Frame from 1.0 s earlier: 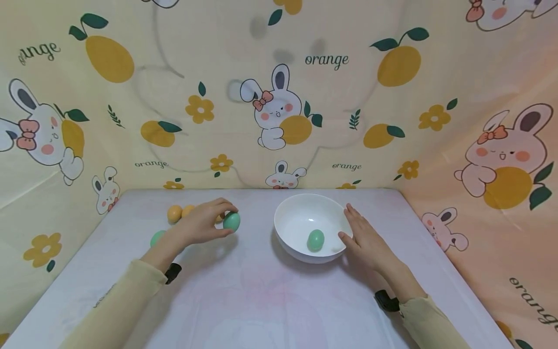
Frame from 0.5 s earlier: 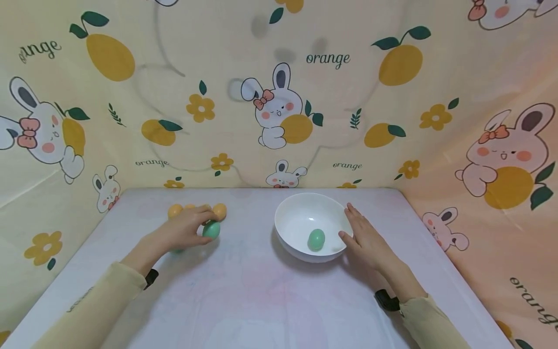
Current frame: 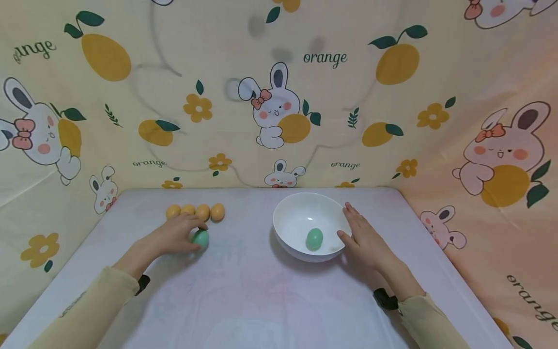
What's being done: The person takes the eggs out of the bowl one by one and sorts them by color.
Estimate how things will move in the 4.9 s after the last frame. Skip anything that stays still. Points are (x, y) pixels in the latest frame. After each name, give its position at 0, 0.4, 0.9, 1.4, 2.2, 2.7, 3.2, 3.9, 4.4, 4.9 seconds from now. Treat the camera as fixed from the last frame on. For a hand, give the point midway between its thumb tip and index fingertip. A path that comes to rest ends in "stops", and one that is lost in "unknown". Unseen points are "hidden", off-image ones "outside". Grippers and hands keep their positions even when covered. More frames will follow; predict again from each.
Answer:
left hand: (209, 239) (205, 240) (201, 240) (200, 239) (209, 226) (238, 215) (274, 213) (315, 218) (326, 228) (325, 237)

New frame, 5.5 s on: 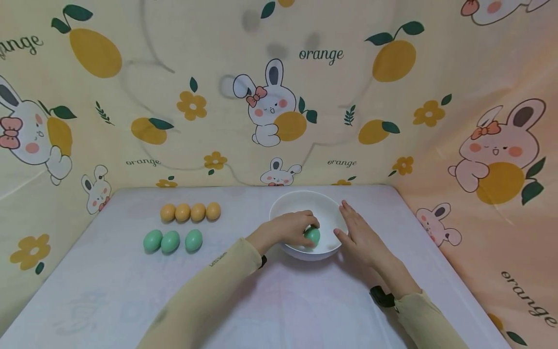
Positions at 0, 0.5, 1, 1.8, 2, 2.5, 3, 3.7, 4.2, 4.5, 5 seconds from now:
green egg: (312, 236) (314, 233) (317, 226) (312, 220) (307, 218) (288, 214) (265, 217) (236, 225) (220, 234) (216, 236) (211, 238)
left hand: (321, 237) (323, 234) (325, 228) (320, 221) (315, 219) (296, 216) (274, 218) (245, 227) (229, 235) (225, 238) (221, 238)

